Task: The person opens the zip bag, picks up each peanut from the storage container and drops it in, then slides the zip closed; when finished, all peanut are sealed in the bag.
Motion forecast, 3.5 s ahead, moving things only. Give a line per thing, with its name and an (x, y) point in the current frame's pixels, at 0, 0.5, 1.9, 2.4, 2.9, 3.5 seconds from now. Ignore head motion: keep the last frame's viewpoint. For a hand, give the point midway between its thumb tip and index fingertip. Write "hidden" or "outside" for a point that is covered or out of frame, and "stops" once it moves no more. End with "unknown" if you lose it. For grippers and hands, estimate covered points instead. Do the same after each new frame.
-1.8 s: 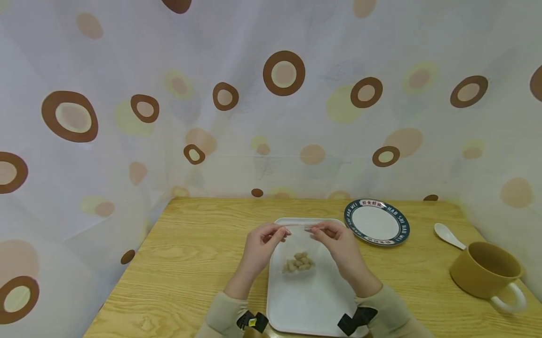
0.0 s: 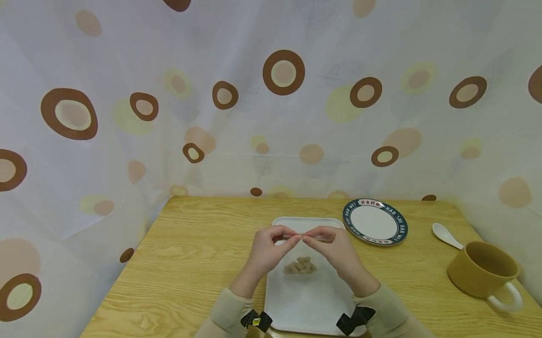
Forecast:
clear zip bag with peanuts: (300, 254) (297, 255) (299, 243) (281, 240) (261, 243) (241, 255)
left hand: (306, 235) (299, 235) (305, 245) (291, 243) (262, 243) (236, 251)
right hand: (307, 234) (315, 235) (309, 227) (297, 245) (281, 243) (265, 249)

